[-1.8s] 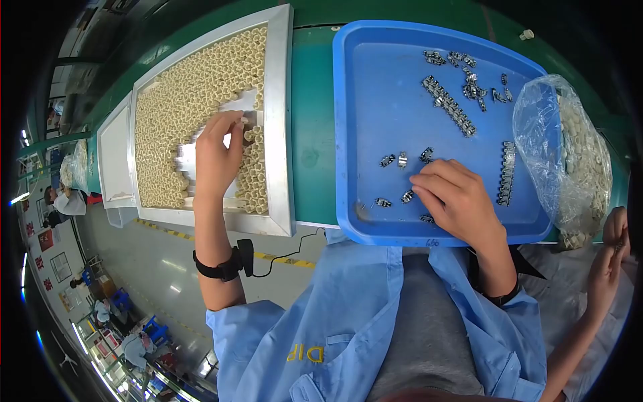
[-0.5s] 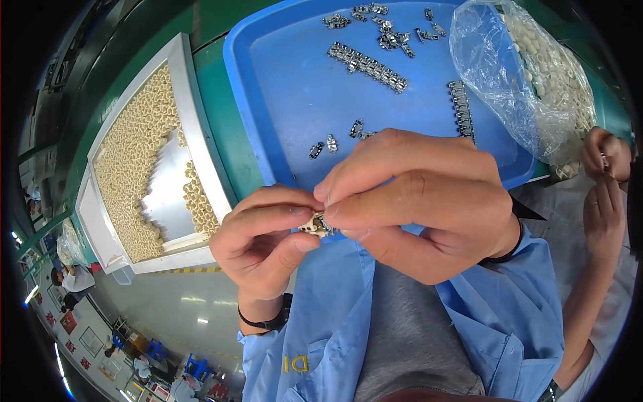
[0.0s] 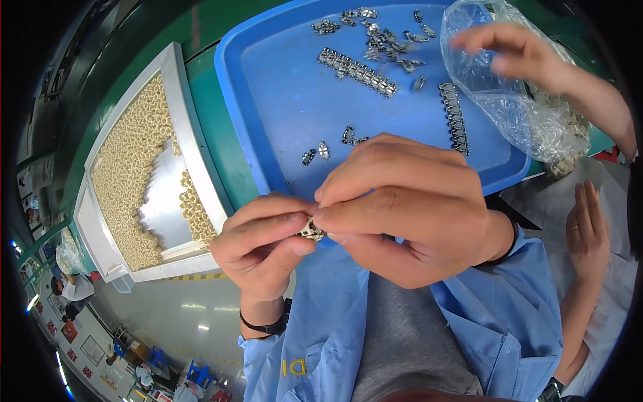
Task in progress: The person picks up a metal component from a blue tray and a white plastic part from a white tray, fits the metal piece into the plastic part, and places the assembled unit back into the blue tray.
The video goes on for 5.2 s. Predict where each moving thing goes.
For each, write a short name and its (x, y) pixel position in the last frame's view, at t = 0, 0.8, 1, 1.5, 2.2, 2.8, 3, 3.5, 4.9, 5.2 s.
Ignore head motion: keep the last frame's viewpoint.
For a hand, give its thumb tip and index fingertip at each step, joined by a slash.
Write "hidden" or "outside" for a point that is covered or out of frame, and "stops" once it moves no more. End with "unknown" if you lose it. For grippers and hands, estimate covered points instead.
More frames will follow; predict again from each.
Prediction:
cream slotted plastic core: (308, 230) (290, 187) (294, 180) (324, 179) (400, 168) (412, 178) (414, 181) (402, 178) outside outside
small metal clip: (316, 227) (288, 185) (292, 177) (325, 179) (410, 169) (420, 181) (423, 185) hidden hidden hidden
white plastic cap: hidden hidden hidden (508, 73) (423, 173) (427, 187) (431, 192) (413, 183) outside outside
left hand: (314, 247)/(298, 219) (286, 197)/(282, 175) (291, 188)/(287, 169) (319, 187)/(316, 165) (390, 182)/(401, 147) (396, 190)/(403, 157) (396, 195)/(403, 163) (391, 191)/(400, 155) outside outside
right hand: (346, 217)/(330, 216) (453, 123)/(441, 98) (529, 80)/(525, 65) (517, 78)/(515, 62) (440, 173)/(439, 167) (441, 202)/(443, 204) (439, 202)/(441, 209) (429, 192)/(428, 201) (433, 92)/(423, 70) (426, 80)/(420, 64)

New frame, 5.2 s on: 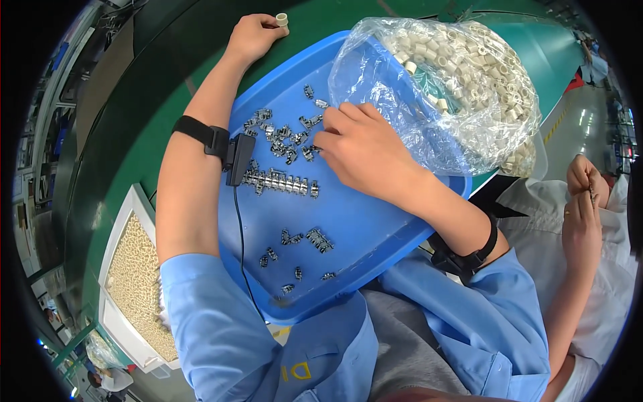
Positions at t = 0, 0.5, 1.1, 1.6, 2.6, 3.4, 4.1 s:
white plastic cap: (281, 19) (261, 38) (261, 38) (261, 38) (261, 38) hidden hidden
cream slotted plastic core: hidden hidden (188, 285) (204, 291) (272, 307) (277, 310) (259, 287)
small metal clip: hidden hidden (313, 199) (312, 200) (276, 316) (273, 313) (259, 286)
right hand: (335, 153)/(324, 142) (344, 159)/(321, 147) (325, 197)/(314, 195) (327, 197)/(313, 197) (302, 309)/(282, 316) (300, 307)/(277, 315) (352, 209)/(322, 203)

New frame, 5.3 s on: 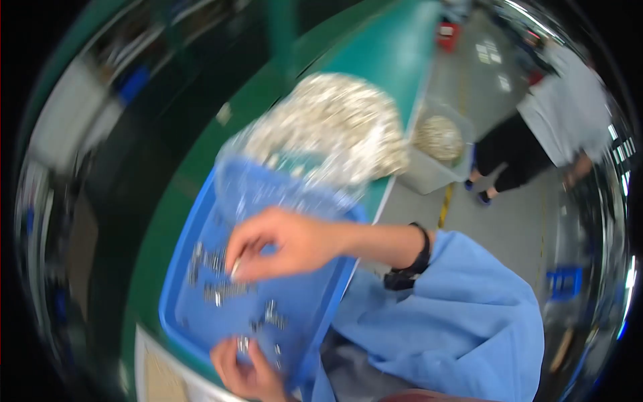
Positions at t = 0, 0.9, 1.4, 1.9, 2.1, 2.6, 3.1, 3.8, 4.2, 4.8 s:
cream slotted plastic core: (242, 346) (259, 323) (268, 322) (268, 321) (261, 322) (207, 249) (176, 190) (180, 201) stops
small metal clip: (243, 343) (260, 318) (267, 318) hidden hidden hidden hidden hidden hidden hidden
white plastic cap: (237, 268) (254, 318) hidden hidden hidden (197, 307) (173, 183) (175, 197) stops
left hand: (247, 341)/(233, 336) (262, 320)/(242, 319) (267, 321)/(248, 318) (265, 319)/(249, 318) (262, 318)/(247, 317) (212, 305)/(201, 302) (183, 187)/(177, 185) (171, 194)/(163, 193) (120, 396)/(117, 388) (200, 376)/(195, 376)
right hand: (242, 271)/(232, 273) (246, 310)/(250, 303) (246, 313)/(259, 307) (243, 312)/(262, 307) (239, 312)/(257, 308) (261, 267)/(258, 267) (299, 250)/(284, 245) (294, 258)/(279, 255) (288, 243)/(282, 246) (281, 253)/(278, 257)

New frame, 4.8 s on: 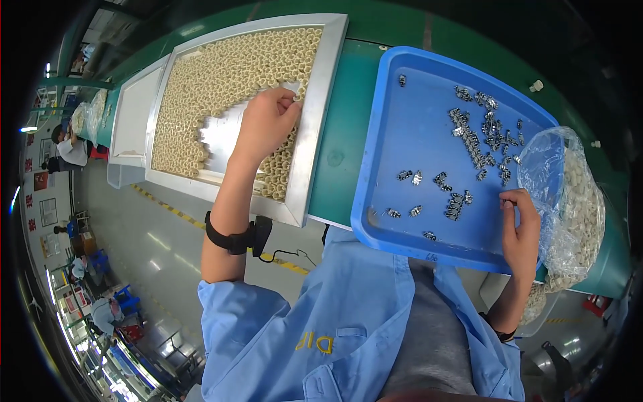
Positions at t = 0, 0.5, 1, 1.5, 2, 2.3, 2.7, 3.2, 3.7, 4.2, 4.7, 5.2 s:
cream slotted plastic core: (297, 99) (298, 108) (423, 199) (436, 210) (432, 209) (434, 207) (436, 211) (434, 211) (434, 200) (433, 190) (453, 210) (470, 216)
small metal clip: hidden hidden (476, 224) (468, 215) (463, 211) (462, 208) (466, 211) (462, 211) (448, 199) (435, 190) (461, 210) (485, 213)
white plastic cap: hidden hidden hidden hidden hidden hidden hidden hidden hidden (551, 200) (555, 214) (504, 209)
left hand: (298, 105)/(292, 98) (305, 117)/(295, 106) (432, 195)/(442, 180) (437, 205)/(456, 192) (434, 203)/(451, 188) (435, 201)/(454, 188) (437, 203)/(457, 188) (435, 205)/(454, 190) (431, 205)/(433, 190) (440, 193)/(446, 179) (461, 209)/(472, 194) (481, 216)/(490, 197)
right hand: (510, 203)/(503, 198) (507, 204)/(501, 196) (481, 234)/(489, 216) (470, 227)/(482, 211) (466, 223)/(478, 209) (463, 222)/(476, 208) (469, 223)/(481, 209) (466, 224)/(478, 209) (448, 222)/(461, 200) (560, 210)/(561, 196) (566, 222)/(561, 213) (519, 218)/(522, 206)

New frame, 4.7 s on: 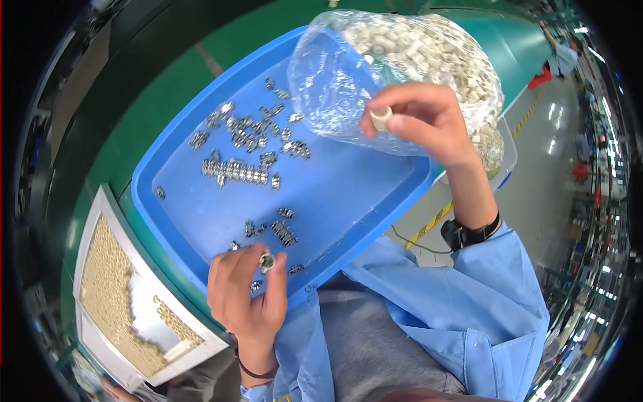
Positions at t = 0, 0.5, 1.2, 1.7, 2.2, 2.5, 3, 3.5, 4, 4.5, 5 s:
cream slotted plastic core: (266, 262) (288, 245) (300, 248) (296, 243) (220, 123) (193, 70) (210, 67) stops
small metal clip: (267, 260) (280, 247) (285, 255) hidden hidden hidden hidden hidden hidden hidden hidden
white plastic cap: (381, 118) (296, 216) (308, 244) (301, 238) (202, 172) (191, 60) (209, 59) stops
left hand: (271, 254)/(254, 246) (285, 246)/(260, 239) (282, 257)/(262, 250) (284, 246)/(268, 240) (212, 182)/(198, 171) (201, 75)/(188, 74) (216, 70)/(206, 71) (107, 233)/(100, 206) (153, 308)/(147, 297) (163, 297)/(159, 286) (151, 316)/(151, 301)
right hand: (393, 120)/(378, 118) (297, 231)/(287, 217) (302, 252)/(298, 257) (303, 242)/(295, 248) (324, 154)/(309, 139) (314, 158)/(311, 146) (320, 156)/(319, 146) (340, 147)/(336, 140) (332, 140)/(325, 135) (335, 136)/(331, 132) (335, 137)/(329, 132)

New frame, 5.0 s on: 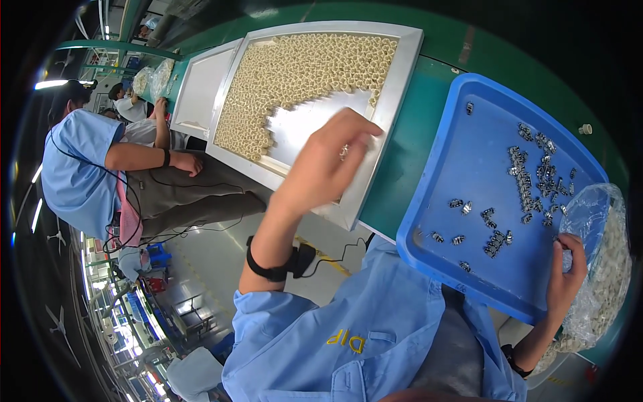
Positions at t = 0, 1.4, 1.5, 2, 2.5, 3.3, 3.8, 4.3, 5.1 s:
cream slotted plastic core: (345, 152) (502, 255) (501, 255) (500, 258) (497, 267) (491, 269) (491, 267) (492, 268) (482, 247)
small metal clip: hidden (515, 259) (513, 259) (510, 262) (513, 269) (510, 272) (513, 271) (511, 271) hidden
left hand: (360, 138)/(377, 133) (492, 256)/(517, 239) (491, 257)/(517, 239) (490, 264)/(513, 243) (489, 270)/(511, 251) (482, 274)/(504, 254) (482, 273)/(503, 253) (484, 275)/(505, 255) (476, 262)/(495, 233)
right hand: (560, 246)/(562, 240) (512, 271)/(526, 258) (511, 272)/(524, 259) (508, 275)/(520, 265) (512, 282)/(524, 273) (508, 284)/(522, 274) (511, 284)/(525, 275) (512, 282)/(524, 275) (504, 264)/(511, 252)

